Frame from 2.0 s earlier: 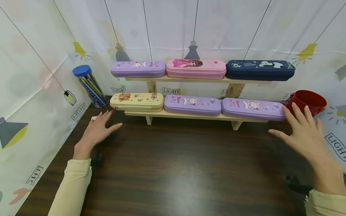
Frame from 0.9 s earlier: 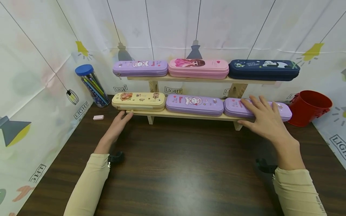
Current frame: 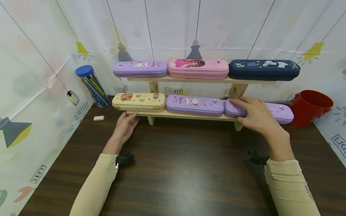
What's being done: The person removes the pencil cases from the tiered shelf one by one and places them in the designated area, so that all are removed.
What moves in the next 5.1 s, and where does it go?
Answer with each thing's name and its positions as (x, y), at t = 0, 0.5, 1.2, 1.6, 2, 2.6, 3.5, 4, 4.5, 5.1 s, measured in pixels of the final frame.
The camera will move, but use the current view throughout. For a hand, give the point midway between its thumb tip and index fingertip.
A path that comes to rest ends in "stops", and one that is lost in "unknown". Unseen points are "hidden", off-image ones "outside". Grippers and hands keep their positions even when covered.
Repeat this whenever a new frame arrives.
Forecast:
purple cartoon pencil case: (258, 111) (263, 116) (288, 128) (310, 138) (327, 153) (334, 159) (339, 164) stops
right hand: (237, 110) (241, 112) (265, 119) (287, 123) (304, 129) (314, 135) (311, 133) (283, 123) (258, 114) (228, 108)

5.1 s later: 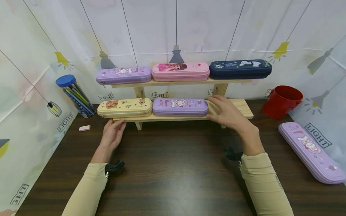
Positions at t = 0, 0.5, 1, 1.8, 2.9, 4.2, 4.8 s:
purple cartoon pencil case: (180, 107) (180, 107) (180, 107) (182, 108) (199, 122) (237, 145) (265, 147)
right hand: (211, 107) (191, 109) (171, 110) (171, 110) (185, 121) (218, 139) (248, 132)

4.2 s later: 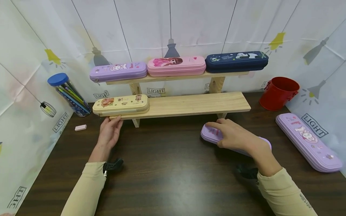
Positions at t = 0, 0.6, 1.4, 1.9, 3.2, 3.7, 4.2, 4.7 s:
purple cartoon pencil case: (235, 139) (263, 140) (283, 143) stops
right hand: (216, 133) (245, 125) (269, 125) (268, 123) (205, 109) (181, 108) (161, 106) (144, 106)

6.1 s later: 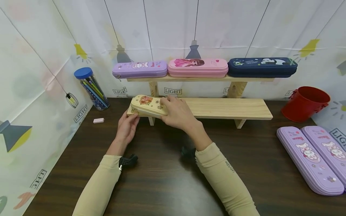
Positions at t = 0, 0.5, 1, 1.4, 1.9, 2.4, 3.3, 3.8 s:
cream yellow pencil case: (156, 107) (165, 113) (178, 117) (183, 125) (194, 136) (218, 144) (258, 153) (292, 158)
right hand: (168, 111) (176, 115) (187, 118) (191, 126) (199, 137) (218, 143) (243, 145) (269, 145)

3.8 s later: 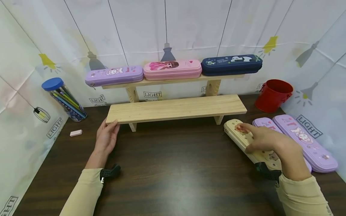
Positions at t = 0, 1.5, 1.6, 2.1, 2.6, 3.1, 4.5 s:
cream yellow pencil case: (252, 147) (227, 129) stops
navy panda pencil case: (231, 64) (231, 64) (231, 64) (231, 64) (231, 64) (232, 65) (236, 82)
right hand: (245, 138) (235, 113) (232, 111) (223, 94) (217, 73) (232, 65) (236, 81)

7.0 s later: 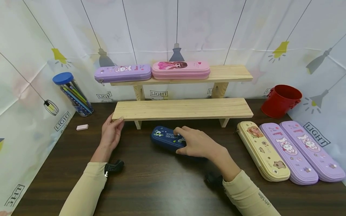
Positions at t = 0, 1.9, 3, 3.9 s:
navy panda pencil case: (182, 142) (238, 152) (230, 153) hidden
right hand: (181, 141) (234, 144) (198, 121) (175, 78)

